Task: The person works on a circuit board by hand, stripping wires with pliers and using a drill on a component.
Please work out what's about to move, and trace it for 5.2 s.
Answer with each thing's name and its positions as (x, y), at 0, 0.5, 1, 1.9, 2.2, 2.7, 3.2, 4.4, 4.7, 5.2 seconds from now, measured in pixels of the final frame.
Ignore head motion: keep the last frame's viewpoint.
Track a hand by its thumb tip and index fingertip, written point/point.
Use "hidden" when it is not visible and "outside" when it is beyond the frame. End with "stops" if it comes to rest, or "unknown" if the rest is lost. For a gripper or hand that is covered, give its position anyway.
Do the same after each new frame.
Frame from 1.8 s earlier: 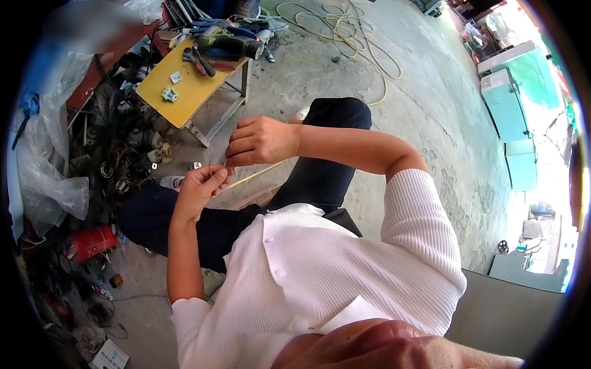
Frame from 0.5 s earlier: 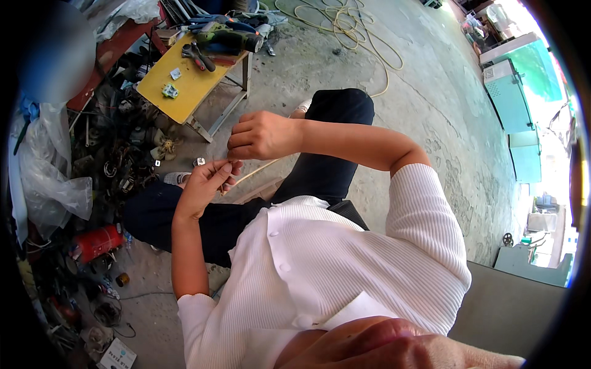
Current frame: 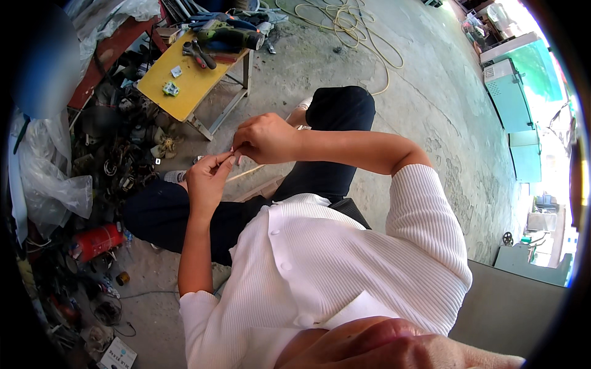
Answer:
yellow power cable with stripped ends: (235, 177) (236, 179) (230, 182) (227, 184) (226, 180) (208, 143) (212, 117) (203, 119) stops
left hand: (230, 160)/(228, 156) (230, 159)/(235, 157) (234, 148)/(230, 137) (240, 160)/(243, 154) (228, 149)/(229, 143) (174, 106)/(178, 102) (147, 92)/(152, 89) (171, 95)/(159, 97) (163, 99)/(159, 98) (168, 93)/(171, 95)
right hand: (243, 151)/(241, 148) (244, 154)/(247, 151) (244, 136)/(245, 131) (244, 144)/(240, 142) (230, 126)/(228, 119) (198, 122)/(199, 124) (197, 93)/(191, 103) (191, 96)/(191, 104) stops

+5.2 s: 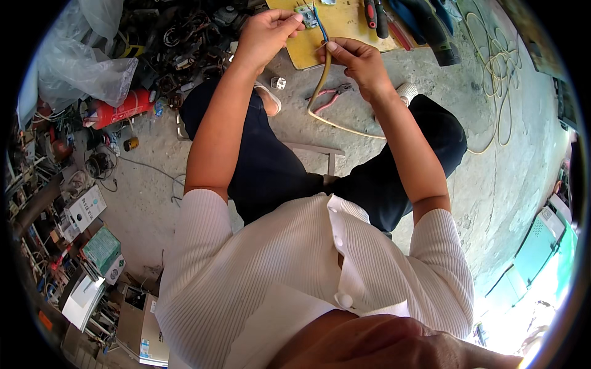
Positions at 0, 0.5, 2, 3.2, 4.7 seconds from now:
yellow power cable with stripped ends: (324, 77) (324, 77) (300, 87) (319, 75) (373, 98)
left hand: (302, 18)/(302, 18) (317, 24)/(316, 26) (333, 51)/(331, 61) (307, 11)/outside (304, 34)/(326, 9)
right hand: (330, 45)/(323, 48) (323, 53)/(318, 50) (353, 54)/(350, 44) (332, 50)/(323, 49) (388, 51)/(367, 47)

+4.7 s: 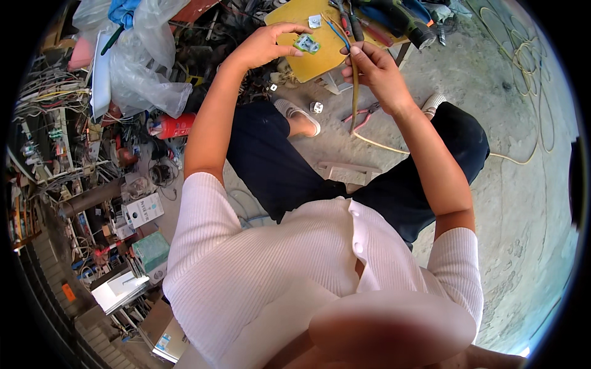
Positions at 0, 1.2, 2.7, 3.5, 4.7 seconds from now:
yellow power cable with stripped ends: (356, 92) (308, 84) (308, 91) (312, 87) (315, 96)
left hand: (298, 55)/(310, 31) (324, 51)/(331, 57) (324, 58)/(334, 59) (327, 54)/(331, 51) (328, 58)/(323, 52)
right hand: (353, 48)/(341, 52) (342, 45)/(336, 37) (340, 55)/(340, 49) stops

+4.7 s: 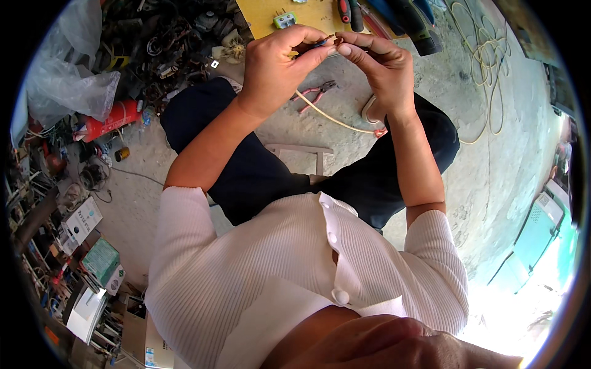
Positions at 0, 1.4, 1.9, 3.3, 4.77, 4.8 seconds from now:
yellow power cable with stripped ends: (301, 96) (301, 100) (298, 98) (296, 90) (291, 86) (291, 87)
left hand: (326, 49)/(321, 40) (338, 50)/(333, 41) (326, 49)/(324, 39) (321, 40)/(329, 51) (321, 40)/(327, 44) (321, 41)/(326, 45)
right hand: (343, 48)/(338, 36) (347, 47)/(347, 37) (346, 47)/(344, 38) (345, 39)/(335, 34) (349, 47)/(349, 33) (351, 46)/(350, 31)

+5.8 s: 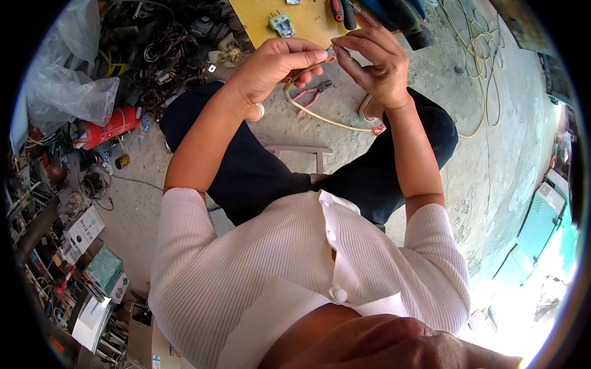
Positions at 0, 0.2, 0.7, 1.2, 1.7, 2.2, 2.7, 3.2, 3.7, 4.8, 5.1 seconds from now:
yellow power cable with stripped ends: (287, 91) (289, 95) (295, 95) (299, 101) (298, 102) (298, 101) (299, 101) (301, 102) (292, 103) (276, 93) (312, 95)
left hand: (320, 52)/(328, 57) (324, 57)/(330, 64) (318, 52)/(319, 44) (317, 57)/(320, 49) (319, 58)/(319, 51) (316, 56)/(318, 47) (317, 59)/(319, 48) (319, 57)/(320, 48) (317, 70)/(318, 69) (254, 26)/(268, 20) (273, 29)/(266, 11)
right hand: (341, 48)/(341, 42) (338, 52)/(340, 44) (341, 47)/(339, 35) (338, 53)/(337, 40) (339, 54)/(337, 46) (334, 55)/(334, 45) (336, 54)/(336, 46) (340, 53)/(339, 45) (337, 62)/(337, 61) (270, 78)/(264, 75) (306, 65)/(298, 67)

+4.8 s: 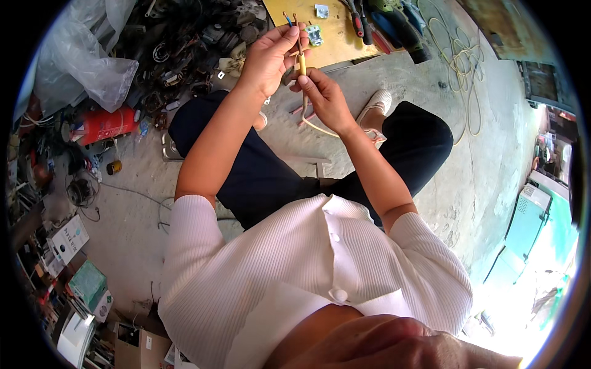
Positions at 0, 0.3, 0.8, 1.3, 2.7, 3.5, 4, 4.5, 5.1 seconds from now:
yellow power cable with stripped ends: (304, 92) (330, 99) (340, 102) (340, 106) (357, 111) (351, 112) (342, 106) (350, 98) (308, 89)
green and white electrical plug: (314, 35) (311, 33) (310, 34) (310, 35) (316, 30) (330, 50) (298, 32) (310, 24) (305, 31)
left hand: (292, 29)/(303, 27) (299, 37)/(293, 21) (292, 37)/(297, 20) (293, 39)/(307, 23) (321, 45)/(316, 24) (325, 59)/(324, 29) (273, 22)/(312, 17) (280, 21)/(326, 15) (275, 21)/(314, 22)
right hand: (300, 77)/(291, 76) (327, 71)/(318, 74) (334, 70)/(327, 75) (334, 73)/(325, 79) (359, 73)/(344, 69) (344, 56)/(336, 67) (369, 44)/(341, 49) (358, 50)/(348, 54) (396, 15)/(411, 13)

